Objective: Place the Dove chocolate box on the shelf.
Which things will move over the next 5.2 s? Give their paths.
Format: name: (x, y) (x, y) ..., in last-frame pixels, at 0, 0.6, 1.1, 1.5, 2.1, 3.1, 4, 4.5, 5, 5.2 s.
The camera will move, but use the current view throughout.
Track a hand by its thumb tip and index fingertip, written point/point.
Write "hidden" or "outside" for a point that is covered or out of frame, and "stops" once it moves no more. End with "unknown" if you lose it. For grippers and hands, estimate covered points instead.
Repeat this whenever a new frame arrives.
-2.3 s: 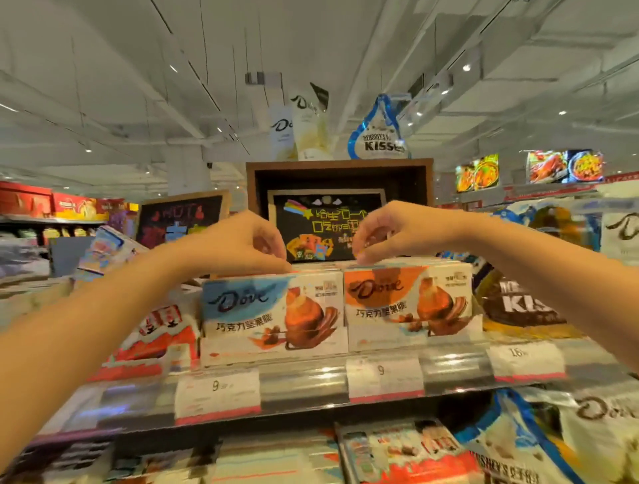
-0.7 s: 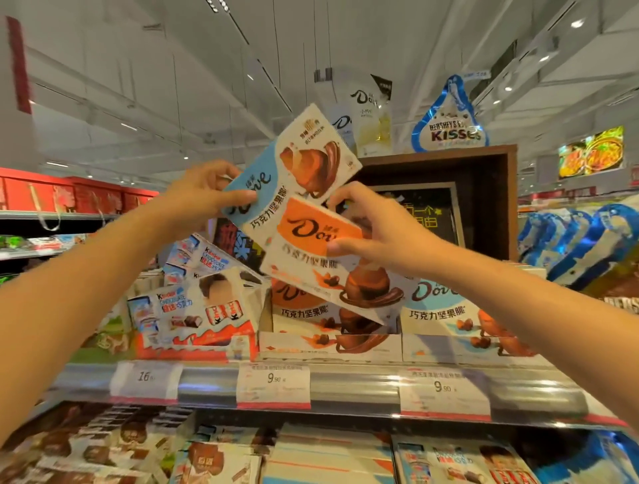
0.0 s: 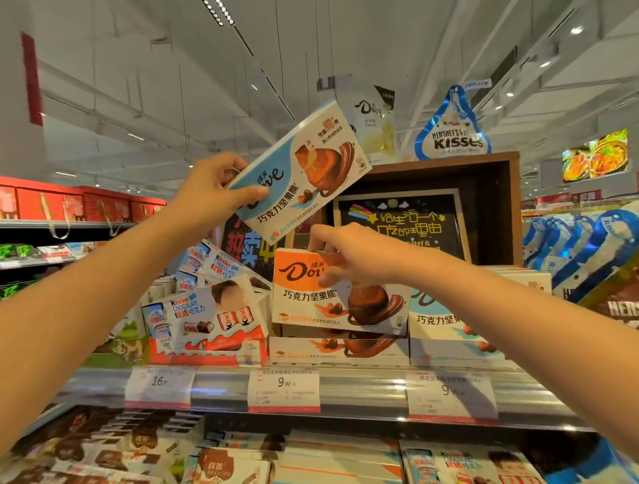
blue and white Dove chocolate box: (298, 172) (355, 217) (469, 260) (486, 306) (495, 328) stops
orange and white Dove chocolate box: (339, 292) (341, 319) (341, 319) (341, 319) (341, 319) (341, 319) (341, 319) hidden hidden hidden
orange and white Dove chocolate box: hidden hidden hidden hidden hidden (461, 262) (341, 265) (336, 326) stops
orange and white Dove chocolate box: hidden hidden hidden hidden hidden hidden hidden (490, 279) (461, 281) (463, 280)
left hand: (270, 183)/(255, 179) (323, 206)/(317, 195) (365, 311)/(364, 270) (351, 318)/(361, 277) (349, 314)/(358, 278) (326, 305)/(343, 279) (293, 253)/(306, 262) (300, 308)/(324, 278) (299, 305)/(324, 288) (296, 302)/(322, 283)
right hand: (318, 281)/(310, 253) (348, 191)/(339, 135) (456, 241)/(459, 228) (476, 288)/(466, 271) (450, 254)/(442, 260) (452, 253)/(456, 253) (343, 251)/(338, 219) (319, 299)/(300, 282) (445, 284)/(441, 276) (450, 287)/(437, 268)

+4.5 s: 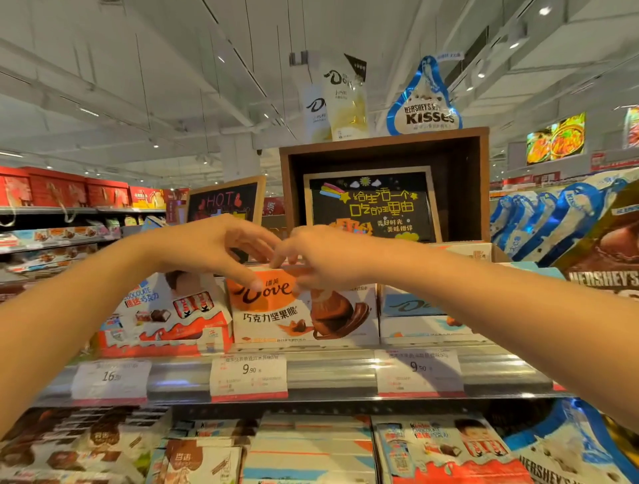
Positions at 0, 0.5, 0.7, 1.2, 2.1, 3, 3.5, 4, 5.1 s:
orange and white Dove chocolate box: (459, 253) (430, 257) (432, 256) (436, 256) (350, 143) (406, 166) (463, 58) (515, 32) (364, 135)
blue and white Dove chocolate box: hidden hidden hidden hidden hidden hidden (353, 177) (460, 230) hidden
left hand: (264, 291)/(290, 258) (262, 287)/(291, 268) (261, 284)/(289, 264) (258, 285)/(286, 265) (298, 266)/(281, 267) (314, 256)/(324, 256) (344, 140)/(355, 132) (462, 200)/(469, 180) (262, 316)/(288, 260)
right hand: (285, 280)/(264, 263) (416, 261)/(411, 253) (420, 263)/(408, 245) (427, 264)/(432, 264) (355, 121)/(358, 109) (408, 147)/(405, 130) (490, 52)/(499, 34) (545, 22)/outside (382, 119)/(383, 96)

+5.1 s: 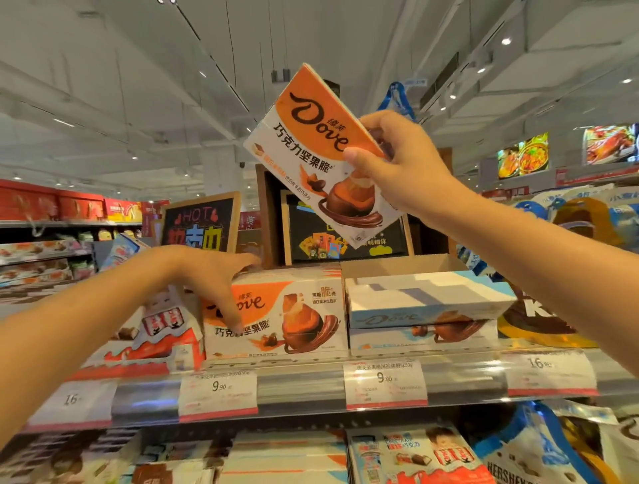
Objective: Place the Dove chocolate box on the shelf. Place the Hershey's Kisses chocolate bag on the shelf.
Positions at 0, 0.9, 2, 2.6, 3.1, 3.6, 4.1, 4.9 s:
orange and white Dove chocolate box: (327, 160) (279, 244) (280, 318) (292, 316) stops
brown and gold Hershey's Kisses bag: (554, 294) (554, 294) (554, 294) (554, 294) (554, 294) (626, 289) outside outside
left hand: (235, 332)/(263, 275) (224, 304)/(246, 275) (237, 306)/(254, 283) (399, 254)/(387, 257) (599, 240)/(576, 215) (599, 211)/(588, 222) (603, 169)/outside outside
right hand: (345, 145)/(346, 123) (287, 233)/(289, 215) (274, 302)/(248, 277) (433, 208)/(433, 218) outside outside outside outside

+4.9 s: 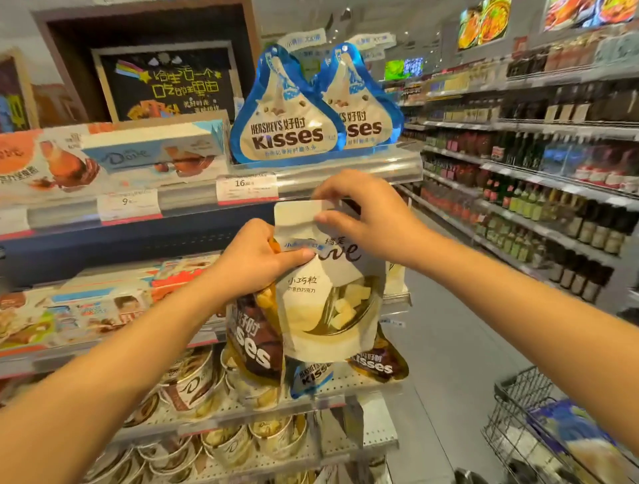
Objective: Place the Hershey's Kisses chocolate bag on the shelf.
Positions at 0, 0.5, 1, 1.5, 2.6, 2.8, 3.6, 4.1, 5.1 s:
brown and gold Hershey's Kisses bag: (255, 329) (266, 372) (244, 366) (277, 358) (323, 361) (340, 356) (394, 275) (360, 260) (364, 253)
white Dove chocolate pouch: (329, 282) (312, 313) (299, 320) (323, 305) (326, 280) (324, 281) (279, 324) (244, 337) (222, 309)
white Dove chocolate pouch: (395, 279) (395, 279) (373, 245) (390, 242) (316, 237) (321, 245) (269, 244) (237, 257) (223, 223)
blue and white Hershey's Kisses bag: (283, 248) (283, 248) (283, 248) (283, 248) (283, 248) (283, 248) (283, 248) (283, 248) (301, 264)
left hand: (319, 251)/(307, 250) (301, 293)/(297, 276) (283, 299)/(282, 286) (306, 288)/(310, 273) (310, 281)/(304, 280) (314, 289)/(306, 287) (262, 294)/(266, 295) (232, 302)/(237, 299) (204, 271)/(211, 271)
right hand: (316, 216)/(319, 207) (384, 250)/(402, 225) (371, 250)/(377, 246) (400, 242)/(395, 240) (318, 318)/(330, 326) (330, 312)/(339, 320) (395, 250)/(396, 259) (375, 246)/(372, 248) (316, 255)/(323, 263)

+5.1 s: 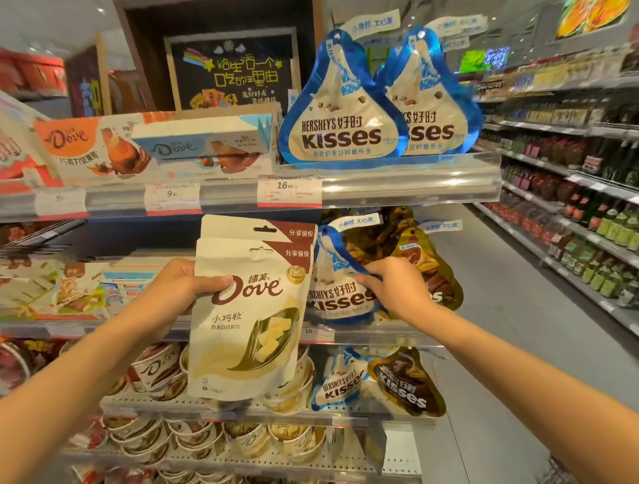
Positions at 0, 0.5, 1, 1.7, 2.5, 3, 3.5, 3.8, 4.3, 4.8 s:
white Dove chocolate pouch: (248, 319) (255, 297) (259, 304) (270, 301) (290, 312) (311, 373) (313, 370) (301, 379) (261, 385) (245, 392)
white Dove chocolate pouch: (260, 229) (268, 206) (279, 213) (292, 210) (295, 226) (312, 306) (306, 319) (296, 324) (256, 325) (241, 331)
blue and white Hershey's Kisses bag: (337, 279) (377, 102) (336, 115) (331, 120) (337, 132) (337, 132) hidden hidden hidden hidden
brown and gold Hershey's Kisses bag: (405, 382) (405, 382) (405, 382) (405, 382) (405, 382) (405, 382) (399, 378) (397, 382) (357, 298) (333, 277)
left hand: (233, 278)/(241, 280) (240, 259)/(246, 266) (247, 265)/(251, 271) (258, 262)/(264, 267) (271, 277)/(279, 273) (299, 353)/(302, 333) (298, 363)/(303, 343) (287, 366)/(290, 353) (249, 370)/(249, 351) (241, 380)/(237, 360)
right hand: (356, 273)/(363, 281) (417, 98)/(417, 104) (362, 104)/(373, 114) (346, 155)/(365, 111) (322, 295)/(332, 276) (350, 350)/(356, 359) (404, 379)/(419, 367) (407, 376)/(410, 376) (369, 289)/(368, 281) (338, 272)/(344, 254)

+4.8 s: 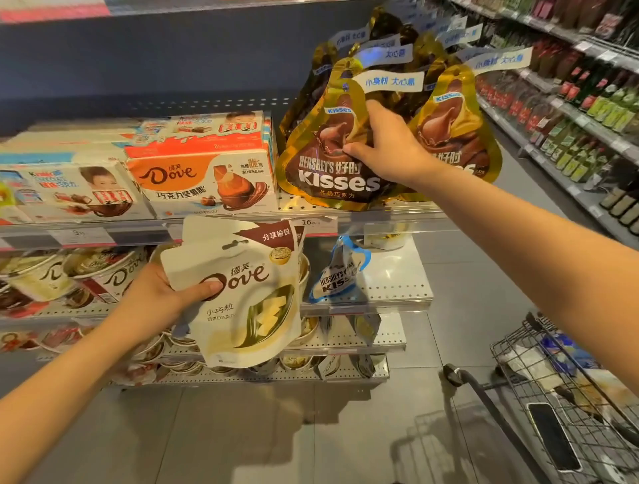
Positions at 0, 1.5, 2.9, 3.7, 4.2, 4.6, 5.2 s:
white Dove chocolate pouch: (240, 296) (314, 283) (299, 283) (342, 263) stops
white Dove chocolate pouch: (222, 225) (423, 253) (444, 248) stops
blue and white Hershey's Kisses bag: (337, 271) (337, 271) (360, 275) (431, 277) (427, 265) (421, 177) outside
left hand: (232, 284)/(222, 261) (289, 299)/(312, 292) (270, 306)/(295, 296) (323, 272)/(336, 269) (328, 267)/(328, 261) (317, 162)/(303, 170) (215, 31)/outside
right hand: (344, 141)/(352, 115) (422, 251)/(426, 242) (373, 270)/(379, 266) (445, 269)/(461, 267) (455, 248)/(458, 241) (453, 160)/(477, 136) outside

